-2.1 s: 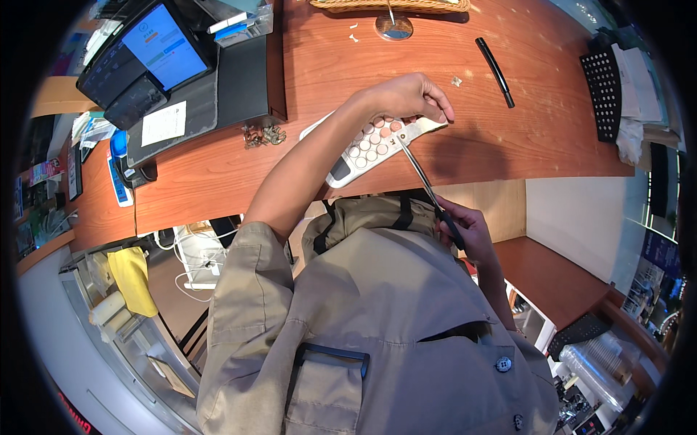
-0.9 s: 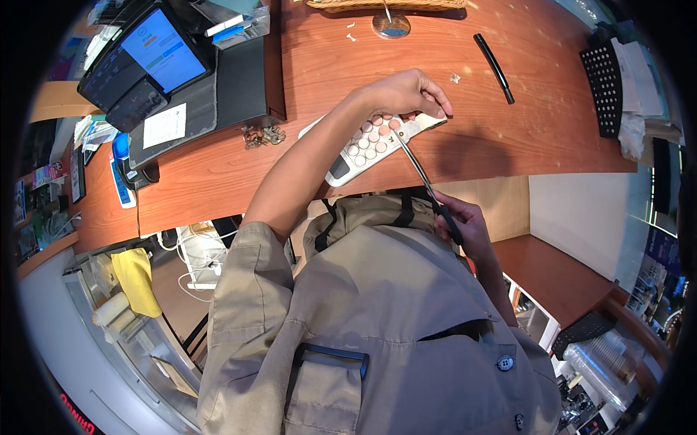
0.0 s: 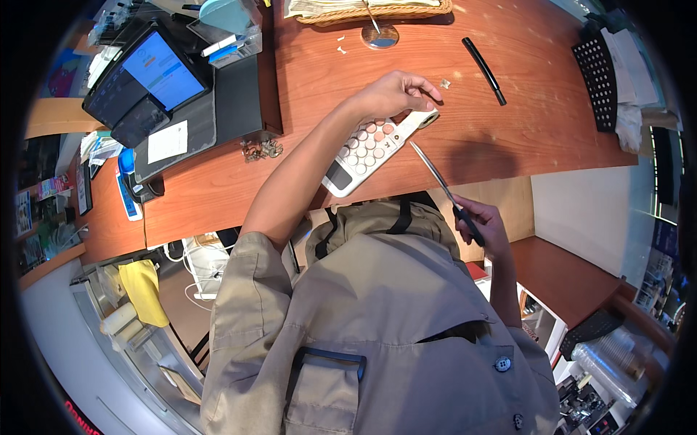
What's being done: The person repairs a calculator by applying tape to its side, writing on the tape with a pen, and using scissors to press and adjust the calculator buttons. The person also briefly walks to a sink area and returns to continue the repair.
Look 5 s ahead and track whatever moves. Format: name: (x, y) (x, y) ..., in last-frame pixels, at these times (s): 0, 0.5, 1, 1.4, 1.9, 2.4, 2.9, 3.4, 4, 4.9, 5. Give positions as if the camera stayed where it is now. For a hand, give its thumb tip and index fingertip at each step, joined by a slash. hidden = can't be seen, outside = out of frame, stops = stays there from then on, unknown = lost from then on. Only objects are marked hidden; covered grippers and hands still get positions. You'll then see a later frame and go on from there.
black-handled scissors: (452, 199) (449, 184) (448, 183) (446, 180) (447, 181) (457, 173) (484, 138) stops
roll of white tape: (425, 117) (424, 120) (424, 119) (425, 119) (424, 118) (423, 95) (422, 91) stops
crumpled tape scrap: (445, 84) (445, 84) (445, 84) (445, 84) (445, 84) (445, 84) (445, 84) (407, 87) (361, 94) (400, 151) (401, 177)
left hand: (433, 108)/(438, 101) (436, 114)/(438, 105) (437, 115)/(439, 106) (437, 114)/(439, 105) (434, 112)/(439, 104) (434, 92)/(437, 83) (424, 93)/(430, 81) (332, 59)/(328, 46) (310, 67)/(308, 66) (385, 152)/(380, 145) (389, 177)/(385, 169)
right hand: (459, 220)/(450, 194) (459, 204)/(447, 177) (457, 204)/(446, 176) (452, 202)/(444, 172) (449, 203)/(442, 174) (458, 197)/(453, 165) (494, 160)/(494, 140) (433, 84)/(428, 77) (362, 96)/(363, 95) (399, 152)/(401, 149) (398, 175)/(399, 172)

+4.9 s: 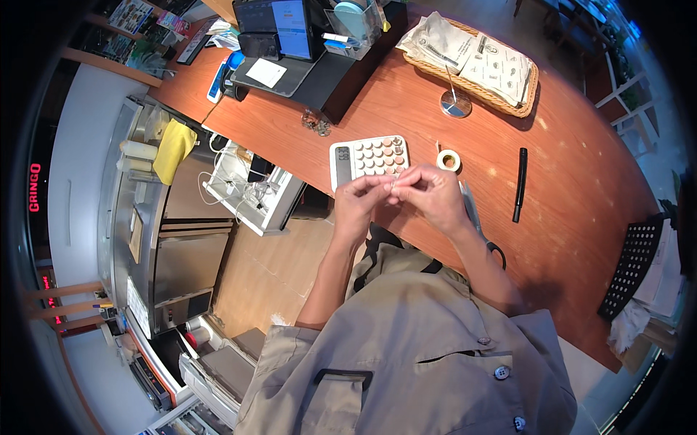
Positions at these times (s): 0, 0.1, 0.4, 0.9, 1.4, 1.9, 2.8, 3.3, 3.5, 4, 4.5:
white calculator with round keys: (370, 161) (370, 161) (370, 161) (370, 161) (370, 161) (370, 161) (370, 161) (375, 178) (379, 191) (391, 186) (394, 178)
black-handled scissors: (479, 231) (479, 231) (479, 231) (479, 231) (479, 231) (479, 231) (478, 250) (466, 230) (459, 239) stops
crumpled tape scrap: (392, 188) (380, 207) (354, 214) hidden hidden hidden hidden hidden hidden hidden hidden
left hand: (387, 184)/(389, 178) (377, 204)/(380, 197) (354, 214)/(347, 207) (291, 167)/(296, 174) (294, 162)/(291, 156) (319, 145)/(320, 142) (322, 142)/(324, 146) (329, 173)/(333, 176) (342, 191)/(347, 189) (357, 190)/(370, 177) (357, 182)/(370, 166)
right hand: (393, 189)/(396, 188) (382, 205)/(384, 204) (355, 219)/(355, 209) (295, 172)/(290, 165) (290, 165)/(296, 164) (447, 218)/(444, 237) (477, 277)/(484, 251) (462, 255)/(464, 226) (456, 264)/(460, 233) (451, 271)/(455, 237) (455, 275)/(460, 235)

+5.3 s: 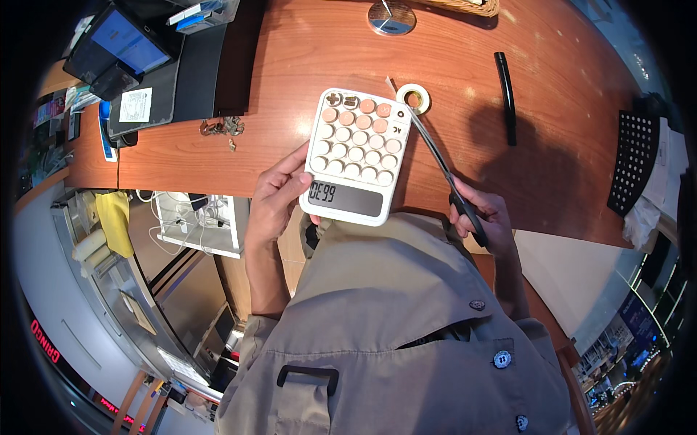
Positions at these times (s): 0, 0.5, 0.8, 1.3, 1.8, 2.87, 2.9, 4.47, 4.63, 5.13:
white calculator with round keys: (355, 157) (353, 157) (351, 157) (340, 159) (330, 158) (322, 162) (322, 162) (313, 154) (313, 154) hidden
black-handled scissors: (452, 187) (451, 187) (452, 187) (454, 188) (459, 190) (463, 195) (463, 195) (373, 195) (275, 250) (278, 374)
left hand: (309, 172)/(318, 141) (307, 173)/(317, 142) (303, 171)/(314, 142) (289, 164)/(303, 138) (281, 153)/(303, 132) (278, 138)/(302, 121) (277, 138)/(303, 122) (264, 246)/(265, 238) (275, 291)/(276, 286) (281, 366)/(283, 353)
right hand: (457, 217)/(450, 174) (456, 217)/(450, 175) (459, 218)/(451, 176) (465, 219)/(454, 178) (474, 220)/(459, 180) (485, 225)/(462, 188) (487, 225)/(463, 188) (384, 180)/(373, 149) (319, 242)/(287, 231) (293, 360)/(281, 359)

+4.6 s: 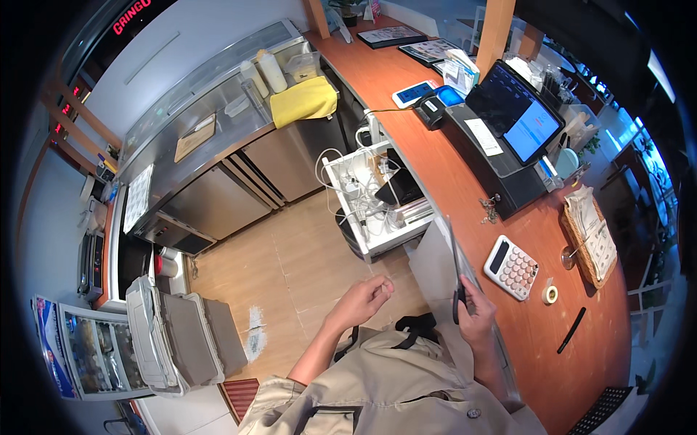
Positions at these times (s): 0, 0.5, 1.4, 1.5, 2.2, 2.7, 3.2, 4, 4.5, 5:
black-handled scissors: (457, 277) (250, 322) outside outside outside outside stops
left hand: (388, 294)/(387, 293) (247, 330)/(261, 326) outside outside outside outside stops
right hand: (460, 303)/(462, 279) (264, 341)/(256, 327) (181, 433)/(177, 430) outside/(179, 434) outside unknown

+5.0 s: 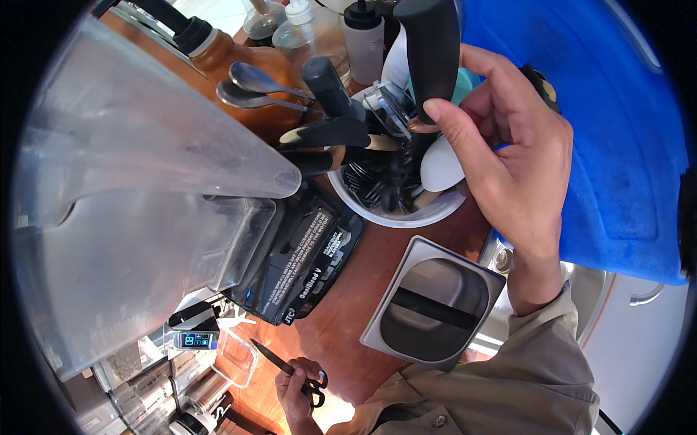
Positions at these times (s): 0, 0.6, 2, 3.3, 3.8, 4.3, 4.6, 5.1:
black-handled scissors: (291, 371) (305, 377) outside outside outside stops
black-handled kitchen utensil: (429, 82) (380, 98) hidden hidden hidden hidden hidden hidden
left hand: (297, 370)/(311, 376) (308, 387)/(321, 360) (566, 397)/(583, 371) outside outside outside stops
right hand: (437, 105)/(439, 60) (403, 181)/(402, 182) outside outside outside stops

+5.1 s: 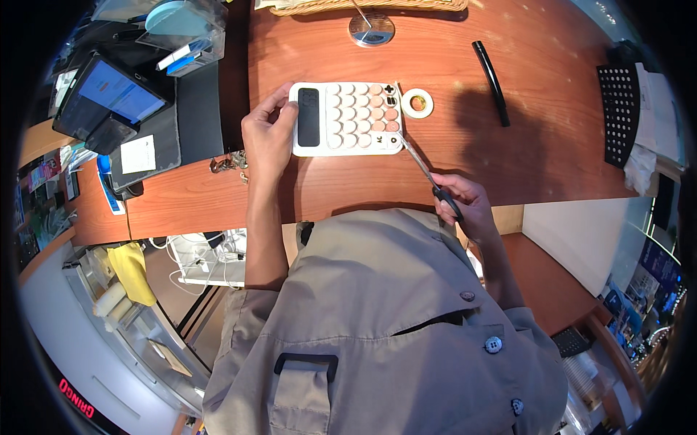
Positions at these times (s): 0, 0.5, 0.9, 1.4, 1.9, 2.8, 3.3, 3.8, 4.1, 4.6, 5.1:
white calculator with round keys: (346, 119) (344, 119) (343, 120) (341, 117) (332, 111) (336, 111) (336, 110) (335, 110) (335, 110) (335, 110) hidden
black-handled scissors: (435, 185) (434, 186) (434, 186) (431, 186) (429, 189) (425, 175) (426, 169) (430, 163) (430, 160) (433, 156) (437, 151)
left hand: (292, 102)/(289, 87) (292, 103)/(290, 87) (292, 103)/(292, 87) (292, 95)/(294, 77) (302, 122)/(286, 95) (366, 149)/(311, 97) stops
right hand: (439, 203)/(429, 174) (440, 201)/(430, 176) (442, 199)/(429, 176) (438, 199)/(426, 174) (438, 205)/(423, 177) (434, 195)/(419, 167) (439, 191)/(423, 166) (448, 176)/(426, 156) (447, 175)/(425, 155) (451, 169)/(427, 151) (457, 163)/(428, 144)

